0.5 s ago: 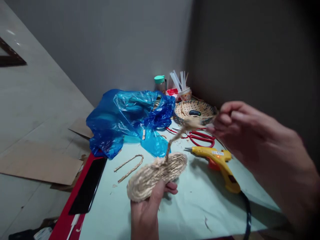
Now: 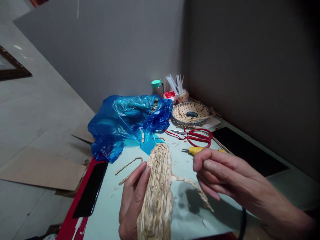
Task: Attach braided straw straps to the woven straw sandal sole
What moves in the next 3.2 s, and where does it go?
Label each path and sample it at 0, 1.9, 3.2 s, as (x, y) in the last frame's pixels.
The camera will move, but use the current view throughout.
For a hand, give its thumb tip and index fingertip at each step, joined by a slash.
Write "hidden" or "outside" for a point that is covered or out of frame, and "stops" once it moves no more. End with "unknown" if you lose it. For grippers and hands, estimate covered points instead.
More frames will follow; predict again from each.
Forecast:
woven straw sandal sole with braided strap: (157, 193) (159, 192) (165, 184)
right hand: (204, 159)/(194, 169) (183, 180)/(177, 183) (196, 171)/(191, 169)

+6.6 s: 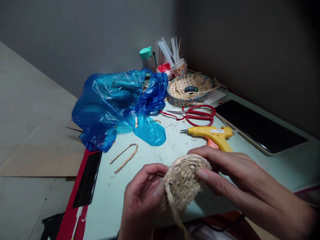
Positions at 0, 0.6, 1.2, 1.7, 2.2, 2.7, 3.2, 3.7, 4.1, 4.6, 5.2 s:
woven straw sandal sole with braided strap: (182, 181) (183, 182) (186, 178) (175, 171) (168, 164) (166, 174) (164, 169) (166, 180) (159, 178) (161, 181) (160, 182)
left hand: (170, 175)/(169, 173) (176, 177)/(172, 173) (171, 166)/(164, 152) (167, 175)/(163, 157) (159, 171)/(160, 150) (163, 169)/(162, 153) (161, 166)/(152, 149) (168, 172)/(165, 156) (167, 173)/(158, 158) (168, 177)/(155, 152) (165, 173)/(157, 155)
right hand: (194, 170)/(184, 165) (197, 182)/(182, 169) (197, 165)/(190, 163) (200, 157)/(186, 149) (189, 187)/(183, 181) (184, 180)/(173, 169) (184, 191)/(167, 181) (184, 192)/(165, 179) (185, 187)/(172, 181) (183, 185)/(168, 178) (182, 184)/(168, 174)

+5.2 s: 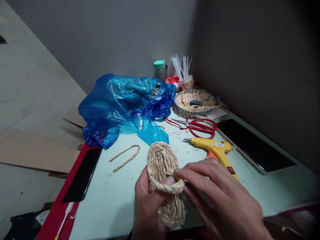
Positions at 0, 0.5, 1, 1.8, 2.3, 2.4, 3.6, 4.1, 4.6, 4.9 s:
woven straw sandal sole with braided strap: (166, 183) (151, 178) (153, 193) (170, 202) (176, 197) (180, 195) (192, 191) (184, 189) (186, 179) (183, 186)
left hand: (172, 174)/(163, 158) (161, 167)/(156, 156) (163, 204)/(162, 186) (175, 209)/(178, 202) unknown
right hand: (188, 186)/(177, 175) (201, 177)/(191, 172) (189, 174)/(186, 171) (172, 191)/(163, 193) (175, 189)/(172, 198) (181, 189)/(174, 197) (187, 185)/(188, 185) (218, 139)/(223, 159) (212, 162)/(226, 179) (210, 159)/(207, 166)

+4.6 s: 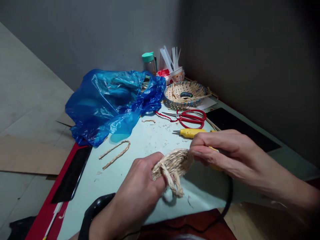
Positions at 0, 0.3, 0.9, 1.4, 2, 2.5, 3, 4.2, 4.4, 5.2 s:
woven straw sandal sole with braided strap: (171, 169) (167, 177) (158, 166) (158, 164) (158, 164) (158, 163) (157, 162) (159, 169) (160, 164) (155, 167)
left hand: (172, 173)/(170, 177) (178, 170)/(183, 164) (164, 157)/(169, 145) (159, 149)/(165, 144) (157, 149)/(160, 146) (160, 152)/(163, 143) (158, 149)/(161, 143) (163, 155)/(160, 149) (165, 158)/(160, 145) (115, 133)/(119, 136)
right hand: (191, 148)/(205, 165) (191, 146)/(188, 153) (187, 162)/(178, 150) (176, 164)/(165, 162) (172, 160)/(166, 159) (170, 162)/(166, 157) (177, 168)/(166, 155) (162, 151)/(156, 146) (164, 147)/(159, 143) (159, 149)/(155, 153)

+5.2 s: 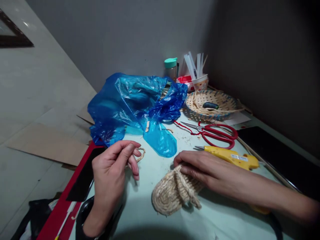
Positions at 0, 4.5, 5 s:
woven straw sandal sole with braided strap: (176, 189) (177, 190) (183, 184)
yellow hot glue gun: (236, 161) (276, 165) (244, 167)
left hand: (136, 144)/(141, 147) (156, 194)/(175, 183) (168, 168)/(177, 168)
right hand: (182, 169)/(175, 170) (263, 183)/(244, 183) (246, 189)/(240, 195)

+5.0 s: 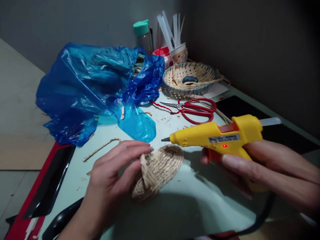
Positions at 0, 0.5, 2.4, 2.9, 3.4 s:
woven straw sandal sole with braided strap: (158, 171) (152, 172) (149, 172) stops
yellow hot glue gun: (223, 139) (206, 152) hidden hidden (206, 152)
left hand: (141, 156)/(152, 154) (141, 149)/(148, 146) (142, 154)/(152, 149) stops
right hand: (225, 162)/(219, 168) (214, 186)/(202, 169) unknown

